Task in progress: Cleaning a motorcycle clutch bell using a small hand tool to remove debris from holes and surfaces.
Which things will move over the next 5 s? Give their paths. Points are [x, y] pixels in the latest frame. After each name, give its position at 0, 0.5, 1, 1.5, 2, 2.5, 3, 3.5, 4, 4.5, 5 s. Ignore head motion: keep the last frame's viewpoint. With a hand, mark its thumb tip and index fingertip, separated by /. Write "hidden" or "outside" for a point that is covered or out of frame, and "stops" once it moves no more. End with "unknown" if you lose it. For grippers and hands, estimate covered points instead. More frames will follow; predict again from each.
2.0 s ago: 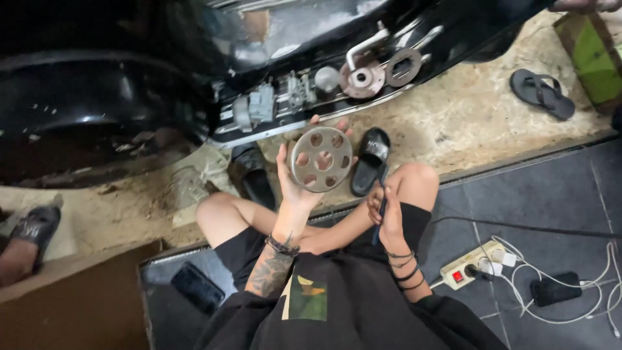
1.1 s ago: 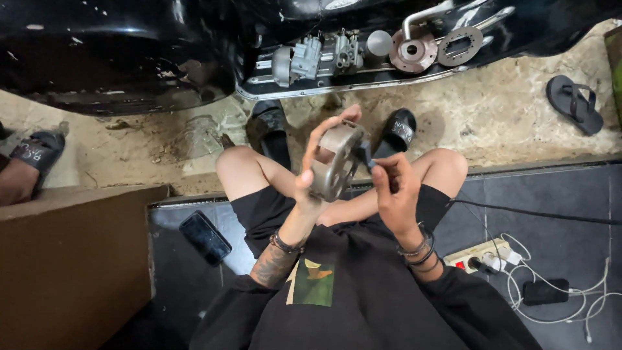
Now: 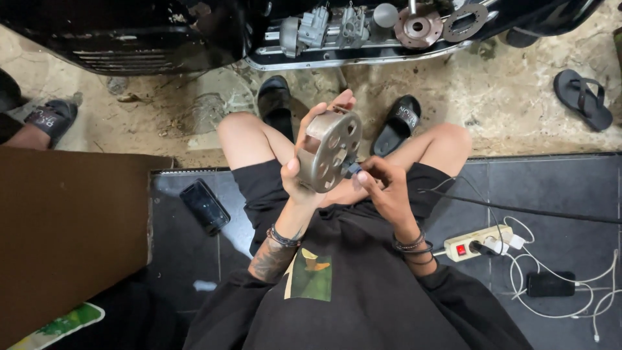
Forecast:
perforated metal clutch bell: [331, 151] [328, 160] [330, 153] [325, 147] [336, 128] [345, 125] [338, 126] [335, 131] [315, 120] [307, 109] [335, 127]
small blue-handled brush: [365, 174] [371, 175] [361, 185] [365, 172] [363, 176] [371, 177] [370, 169] [365, 163] [352, 172] [347, 172] [372, 150]
left hand: [291, 161]/[325, 102] [289, 170]/[325, 113] [299, 160]/[331, 108] [295, 160]/[328, 108] [303, 143]/[329, 84] [311, 139]/[336, 79] [310, 138]/[332, 83] [305, 146]/[327, 87] [288, 139]/[306, 76] [292, 139]/[296, 73] [321, 159]/[338, 88]
right hand: [360, 174]/[358, 180] [365, 172]/[371, 177] [353, 180]/[365, 185] [355, 171]/[366, 169] [354, 178]/[349, 167] [368, 176]/[365, 154] [368, 173]/[363, 150] [368, 166]/[358, 143] [354, 172]/[340, 152] [348, 175]/[337, 154] [373, 152]/[367, 127]

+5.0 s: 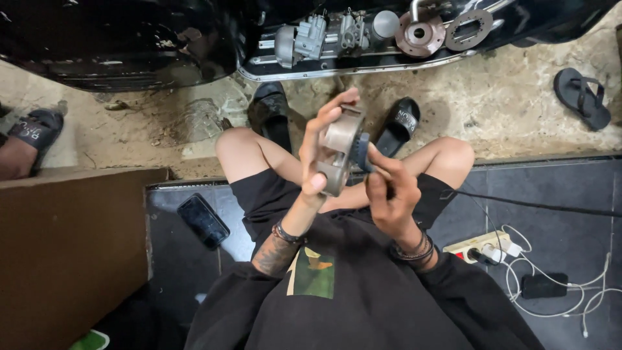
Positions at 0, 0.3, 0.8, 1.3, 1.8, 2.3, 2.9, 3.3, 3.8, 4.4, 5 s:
perforated metal clutch bell: [338, 150] [343, 151] [353, 157] [351, 156] [326, 138] [317, 142] [350, 164] [344, 163] [341, 155] [356, 156] [342, 145]
small blue-handled brush: [375, 169] [365, 174] [373, 175] [378, 176] [352, 201] [347, 193] [390, 163] [379, 168] [376, 165] [382, 167] [365, 173]
left hand: [324, 184]/[341, 109] [312, 157]/[355, 99] [334, 155]/[374, 114] [337, 157]/[366, 104] [318, 148]/[330, 88] [294, 157]/[319, 93] [327, 199]/[362, 125] [314, 201]/[349, 123] [313, 193]/[349, 116] [322, 199]/[359, 117] [310, 183]/[343, 105]
right hand: [376, 171]/[370, 145] [369, 180]/[363, 164] [373, 181]/[368, 166] [379, 181]/[381, 162] [351, 205]/[347, 188] [349, 199]/[347, 184] [388, 163]/[388, 137] [381, 172]/[380, 143] [378, 171]/[381, 152] [385, 168]/[384, 143] [362, 177]/[357, 159]

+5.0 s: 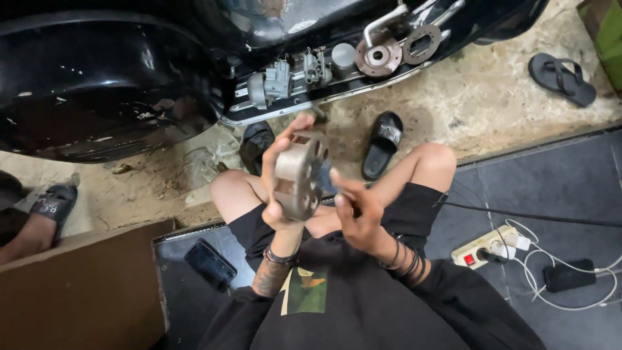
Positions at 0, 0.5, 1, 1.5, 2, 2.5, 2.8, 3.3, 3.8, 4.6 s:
perforated metal clutch bell: [300, 176] [297, 173] [294, 168] [302, 163] [302, 167] [301, 172] [295, 171] [317, 171] [313, 176] [300, 177]
small blue-handled brush: [342, 192] [340, 179] [373, 156] [346, 189] [348, 196] [347, 191] [346, 204] [352, 195] [345, 216] [348, 205]
left hand: [278, 216]/[294, 140] [267, 199]/[279, 131] [248, 177]/[271, 116] [267, 176]/[279, 114] [272, 182]/[288, 117] [272, 192]/[285, 123] [264, 186]/[275, 123] [295, 174]/[312, 122] [285, 185]/[306, 125] [268, 191]/[289, 125]
right hand: [340, 196]/[332, 181] [338, 182]/[328, 158] [371, 164]/[358, 155] [342, 192]/[340, 187] [346, 195]/[341, 191] [346, 192]/[341, 189] [343, 203]/[341, 200] [348, 194]/[346, 189] [338, 215]/[339, 211] [347, 203]/[342, 198]

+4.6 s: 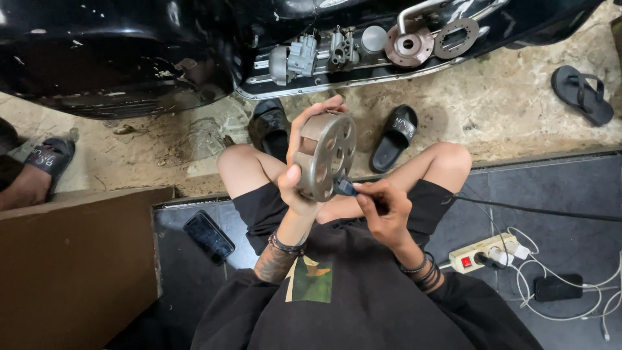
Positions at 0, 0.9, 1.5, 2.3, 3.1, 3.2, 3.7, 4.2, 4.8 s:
perforated metal clutch bell: [326, 157] [318, 153] [328, 160] [336, 165] [329, 161] [337, 166] [339, 172] [327, 165] [331, 173]
small blue-handled brush: [363, 193] [355, 193] [361, 189] [368, 184] [359, 197] [370, 182] [370, 185] [362, 193] [377, 174]
left hand: [291, 166]/[320, 101] [286, 167]/[309, 99] [300, 173]/[325, 107] [313, 182]/[334, 113] [305, 183]/[320, 110] [314, 187]/[331, 115] [319, 203]/[341, 126] [294, 193]/[319, 114] [296, 201]/[331, 123]
right hand: [361, 192]/[357, 185] [352, 193]/[351, 189] [360, 188]/[356, 185] [366, 184]/[362, 179] [356, 197]/[355, 192] [369, 183]/[365, 177] [371, 186]/[366, 177] [360, 195]/[358, 188] [376, 174]/[373, 169]

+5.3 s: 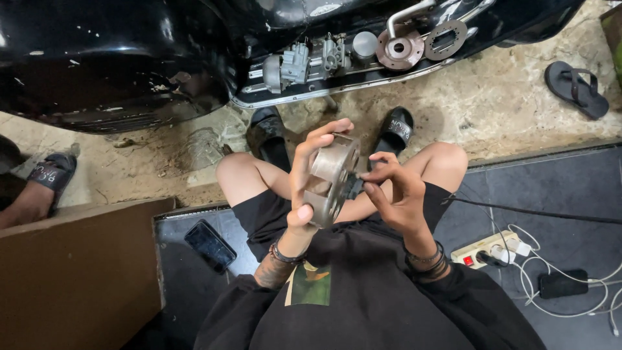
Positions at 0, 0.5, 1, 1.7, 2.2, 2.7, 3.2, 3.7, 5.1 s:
perforated metal clutch bell: [330, 180] [321, 179] [330, 179] [373, 174] [395, 187] [408, 191] [400, 188] [404, 182] [439, 215]
small blue-handled brush: [369, 178] [368, 165] [384, 154] [417, 176] [434, 198] [434, 205] [424, 182] [424, 184] [506, 199]
left hand: [307, 218]/[334, 134] [301, 219]/[322, 136] [303, 213]/[333, 136] [349, 173]/[387, 128] [371, 175]/[415, 137] [391, 185]/[425, 146] [390, 194]/[419, 144] [399, 192]/[418, 141] [437, 248]/[458, 164]
right hand: [365, 179]/[365, 177] [364, 168]/[364, 165] [378, 159]/[377, 154] [399, 171]/[398, 173] [420, 198]/[415, 198] [427, 198]/[421, 199] [424, 177]/[418, 173] [421, 183]/[416, 177] [494, 194]/[476, 195]

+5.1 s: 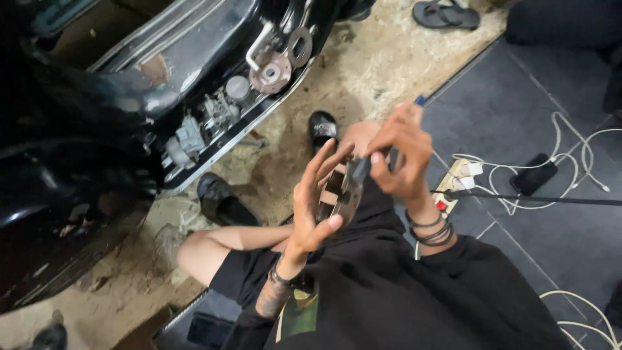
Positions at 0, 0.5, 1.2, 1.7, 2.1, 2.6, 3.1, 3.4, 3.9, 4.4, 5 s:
perforated metal clutch bell: [337, 193] [355, 199] [333, 193] [328, 197] [313, 211] [330, 214] [344, 203] [337, 198] [315, 189] [316, 191] [327, 195]
small blue-handled brush: [384, 146] [395, 152] [368, 145] [367, 139] [346, 158] [368, 154] [382, 160] [379, 167] [353, 153] [354, 157] [368, 167]
left hand: [345, 225]/[333, 140] [354, 230]/[329, 140] [330, 212]/[306, 135] [315, 210]/[305, 129] [309, 229]/[286, 147] [330, 235]/[303, 150] [346, 234]/[319, 145] [338, 220]/[314, 136] [312, 208]/[295, 129] [316, 211]/[299, 135] [330, 214]/[310, 138]
right hand: [368, 150]/[363, 156] [385, 164]/[375, 170] [356, 157]/[348, 167] [358, 154]/[354, 157] [340, 170]/[337, 174] [359, 166]/[355, 169] [375, 174]/[361, 181] [369, 175]/[358, 182] [341, 171]/[337, 172] [340, 173]/[337, 178] [353, 181]/[351, 184]

